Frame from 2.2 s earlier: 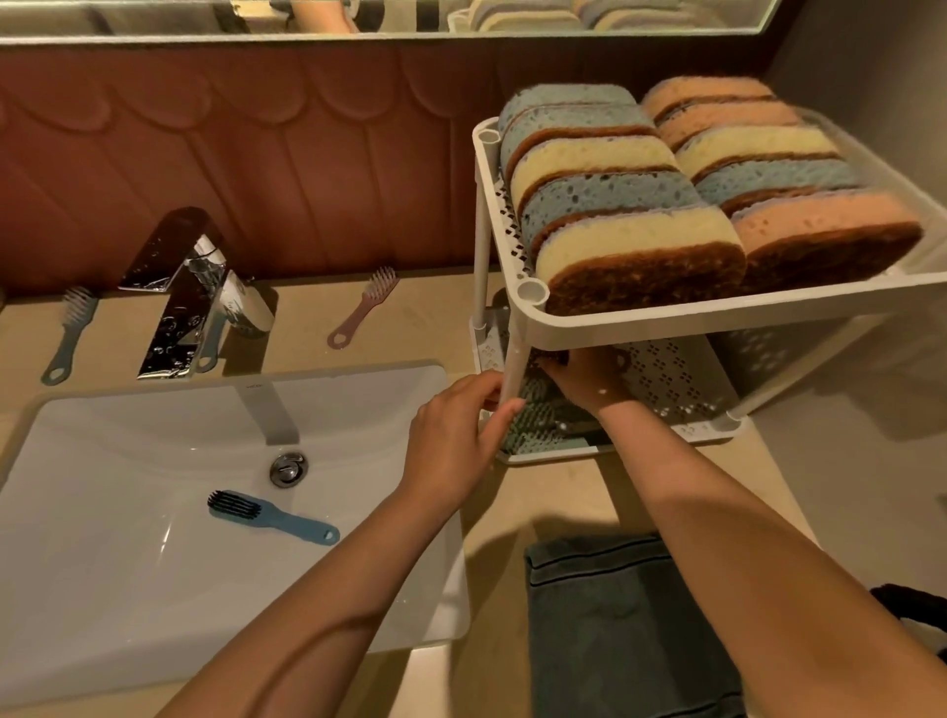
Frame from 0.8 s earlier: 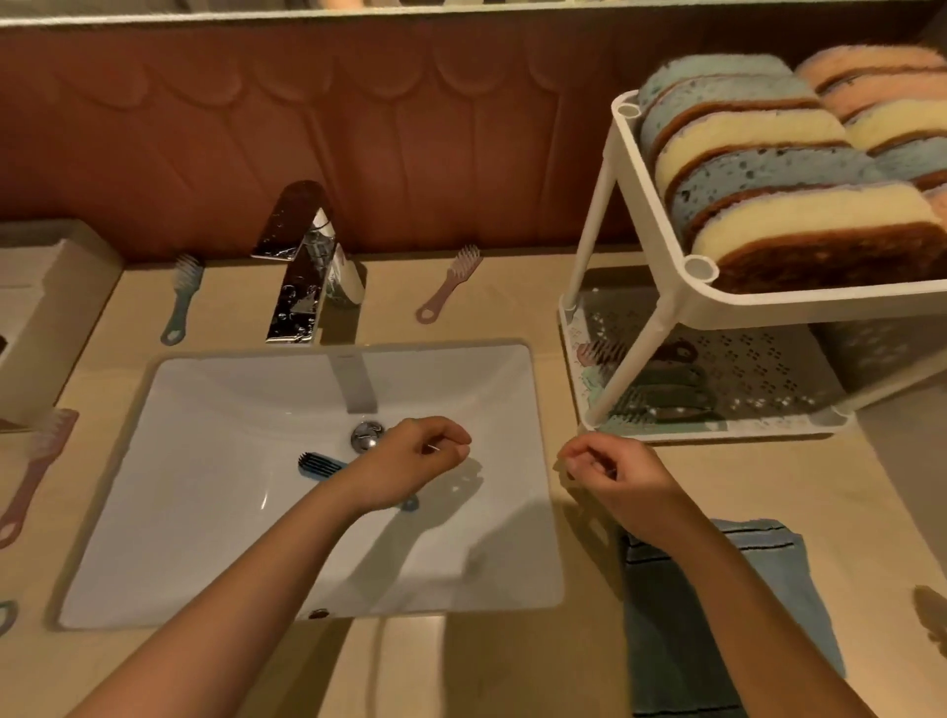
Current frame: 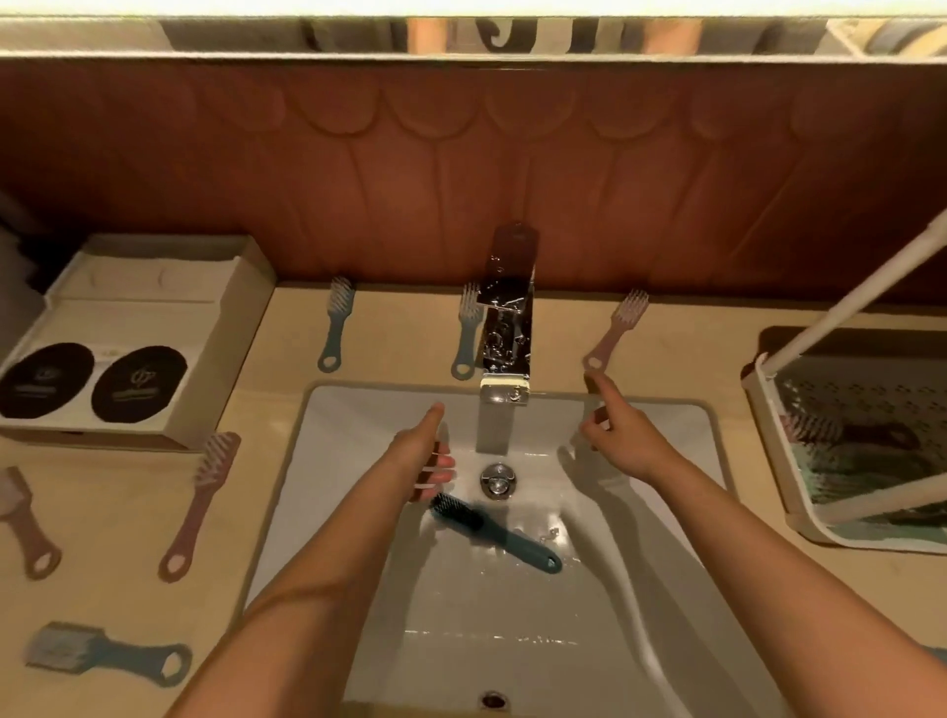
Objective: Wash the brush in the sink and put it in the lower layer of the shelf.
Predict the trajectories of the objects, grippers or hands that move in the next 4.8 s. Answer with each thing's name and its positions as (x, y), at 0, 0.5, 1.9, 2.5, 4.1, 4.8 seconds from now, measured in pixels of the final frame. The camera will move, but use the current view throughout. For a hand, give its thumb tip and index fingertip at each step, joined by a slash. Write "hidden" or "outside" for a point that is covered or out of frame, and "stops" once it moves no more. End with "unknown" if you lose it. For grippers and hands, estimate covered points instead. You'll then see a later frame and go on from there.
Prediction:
pink scrub brush: (616, 332) (616, 332) (677, 604) (823, 628) (826, 398) (891, 422)
gray-blue scrub brush: (468, 330) (468, 330) (561, 538) (715, 542) (717, 503) (926, 626)
left hand: (442, 405)/(456, 454) (465, 361)/(479, 416) (599, 569)/(601, 577) (767, 599)/(744, 595) (690, 523)/(727, 534) (867, 649)/(911, 675)
right hand: (580, 419)/(585, 362) (580, 403)/(583, 363) (775, 616)/(760, 598) (879, 668)/(789, 580) (832, 416)/(850, 424) (894, 584)/(915, 553)

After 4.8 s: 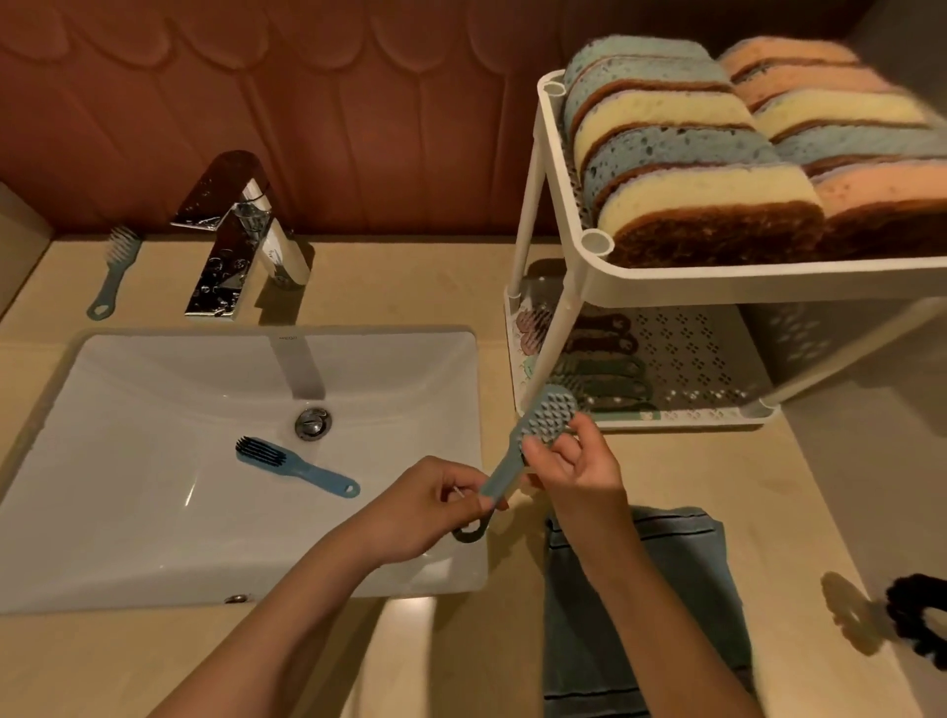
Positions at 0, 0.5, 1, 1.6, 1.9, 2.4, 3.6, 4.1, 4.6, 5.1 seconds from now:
gray-blue scrub brush: (513, 462) (657, 390) (656, 398) (647, 403) (666, 411) stops
gray-blue scrub brush: (114, 274) (114, 274) (114, 274) (114, 274) (114, 274) (114, 274) (114, 274) (80, 302) (59, 365) (143, 444)
pink scrub brush: outside outside outside outside outside outside outside outside outside (27, 427)
left hand: (500, 495)/(518, 507) (563, 406)/(526, 340) (556, 360)/(538, 350) (550, 370)/(545, 357) (497, 441)/(510, 446) (271, 500)/(298, 500) outside outside outside (71, 418)/(112, 432)
right hand: (517, 438)/(530, 410) (647, 388)/(662, 345) (646, 395)/(633, 375) (628, 401)/(619, 391) (588, 423)/(575, 411) (345, 482)/(331, 489) (84, 350)/(94, 299) (68, 334)/(76, 337) (83, 386)/(80, 373) (228, 436)/(198, 431)

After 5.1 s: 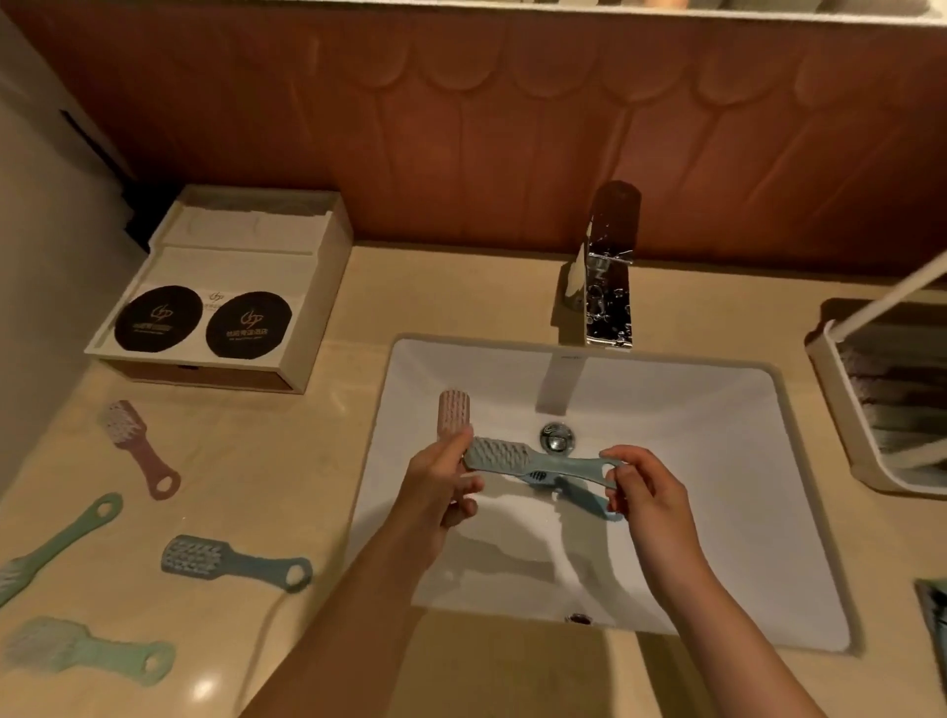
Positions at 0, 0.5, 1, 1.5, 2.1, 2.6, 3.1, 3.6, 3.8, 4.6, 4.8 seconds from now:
gray-blue scrub brush: (542, 463) (671, 508) outside outside outside outside stops
pink scrub brush: (453, 437) (589, 455) (803, 474) (860, 486) (879, 498) outside outside outside outside outside outside
left hand: (474, 430)/(486, 444) (620, 473)/(602, 467) (783, 473)/(801, 494) (823, 478)/(852, 483) (841, 484)/(864, 488) (915, 525)/(929, 541) outside outside outside outside (907, 496)/(886, 489)
right hand: (621, 465)/(596, 457) (671, 490)/(652, 459) (926, 520)/(906, 503) outside outside outside outside outside outside outside outside

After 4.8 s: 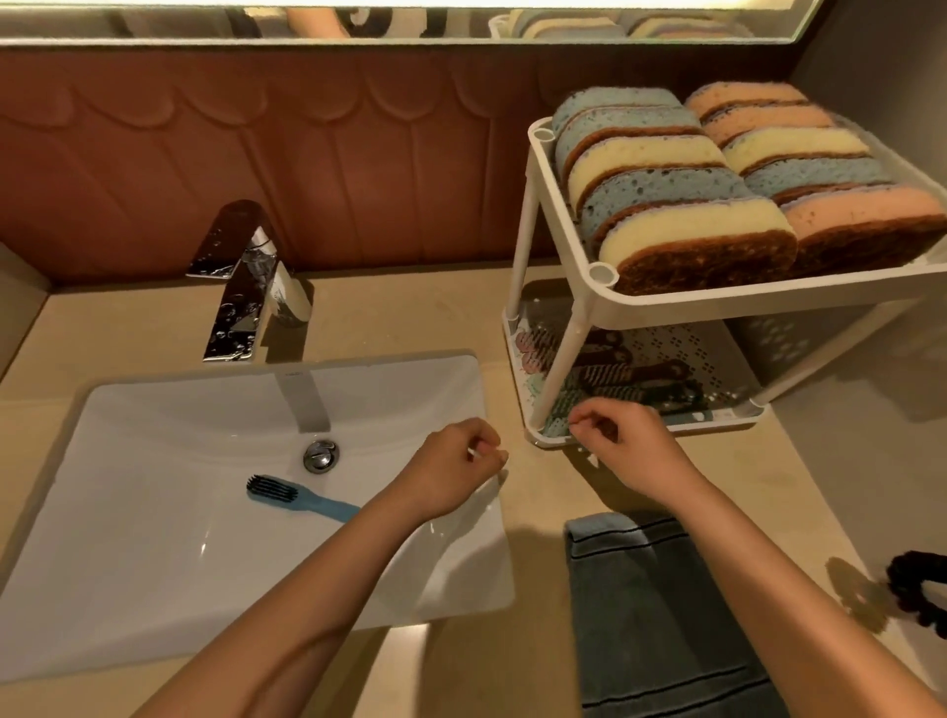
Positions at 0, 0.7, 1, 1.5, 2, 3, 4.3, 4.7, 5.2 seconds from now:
gray-blue scrub brush: outside outside outside outside outside (51, 507) (266, 524) (449, 495) (624, 431)
pink scrub brush: hidden outside outside outside outside outside (161, 527) (314, 489) (412, 470)
left hand: (506, 450)/(503, 447) (75, 586)/(90, 575) outside outside outside outside (141, 557)/(159, 556) (294, 517)/(308, 527) (403, 491)/(421, 499)
right hand: (572, 426)/(563, 419) (225, 594)/(219, 590) (93, 615)/(87, 614) (16, 631)/(17, 631) outside (21, 521)/(19, 509) (269, 487)/(262, 526) (457, 483)/(439, 500) (623, 425)/(614, 412)

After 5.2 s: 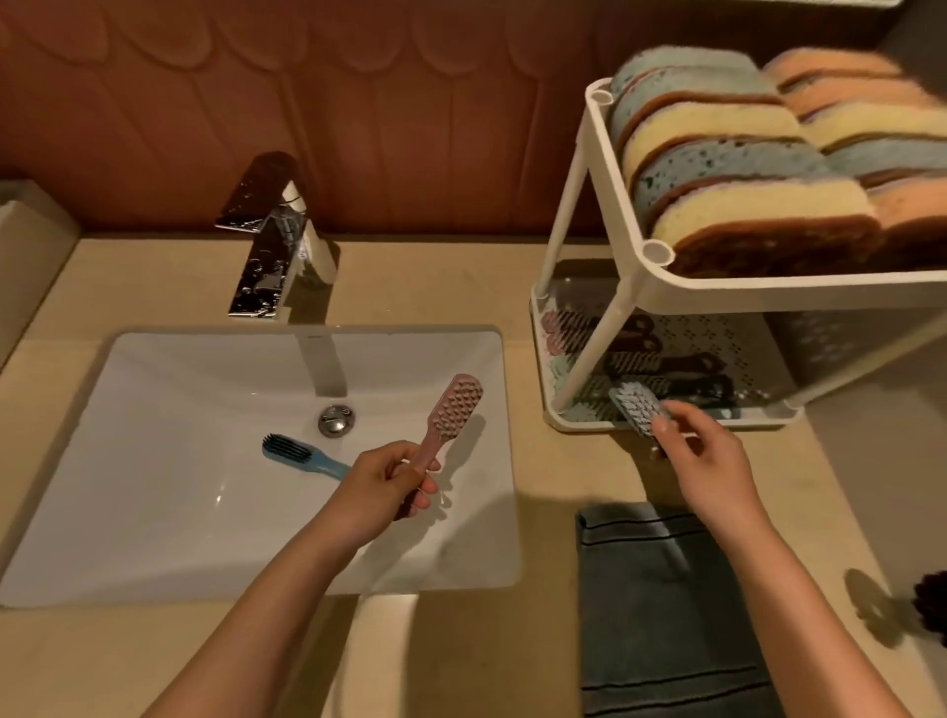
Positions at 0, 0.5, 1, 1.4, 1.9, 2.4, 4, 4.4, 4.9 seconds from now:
gray-blue scrub brush: (656, 422) (668, 337) (652, 335) (647, 335) (653, 341) stops
pink scrub brush: (432, 441) (451, 412) (456, 422) (459, 430) (468, 435) (481, 441) hidden hidden hidden
left hand: (423, 462)/(441, 471) (437, 432)/(461, 440) (442, 442)/(465, 449) (446, 449)/(467, 457) (453, 456)/(475, 461) (469, 460)/(488, 469) (607, 370)/(580, 372) (607, 368)/(590, 364) (604, 369)/(592, 365)
right hand: (653, 416)/(644, 401) (660, 329)/(674, 315) (641, 326)/(653, 307) (638, 320)/(649, 300) (639, 338)/(639, 334) (649, 352)/(640, 346) unknown

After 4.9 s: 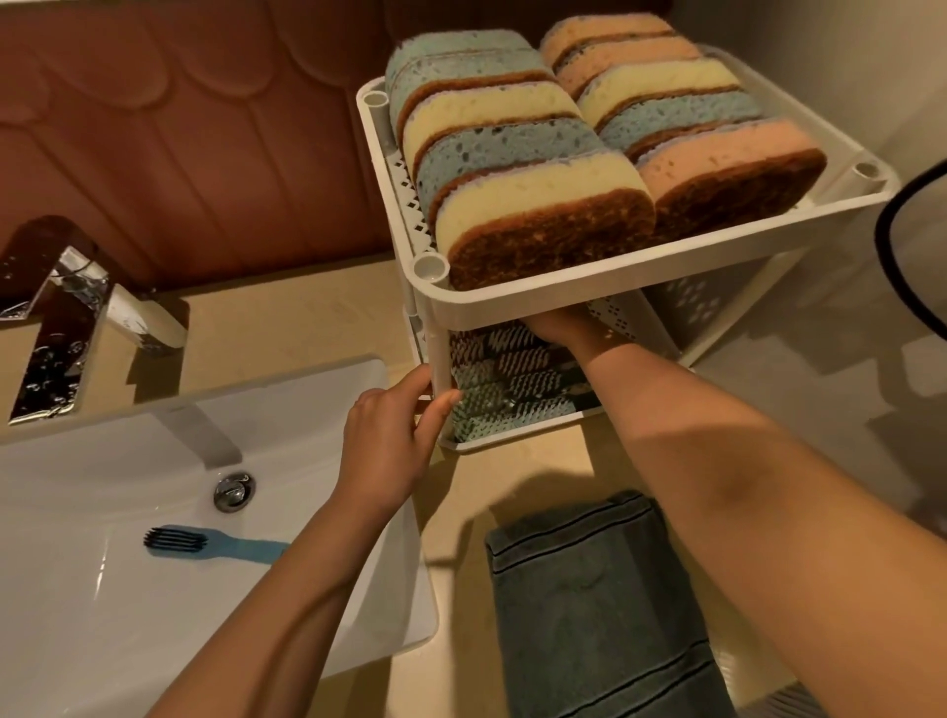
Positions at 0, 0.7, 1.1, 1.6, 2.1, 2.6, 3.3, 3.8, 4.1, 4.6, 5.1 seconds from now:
mint green scrub brush: hidden hidden hidden outside outside outside outside outside outside outside (24, 614)
left hand: (459, 388)/(455, 382) (457, 388)/(462, 371) (343, 525)/(359, 515) outside outside outside outside outside outside outside outside
right hand: (511, 304)/(511, 304) (518, 371)/(509, 362) (407, 496)/(397, 501) (86, 651)/(76, 676) outside outside outside outside outside outside outside

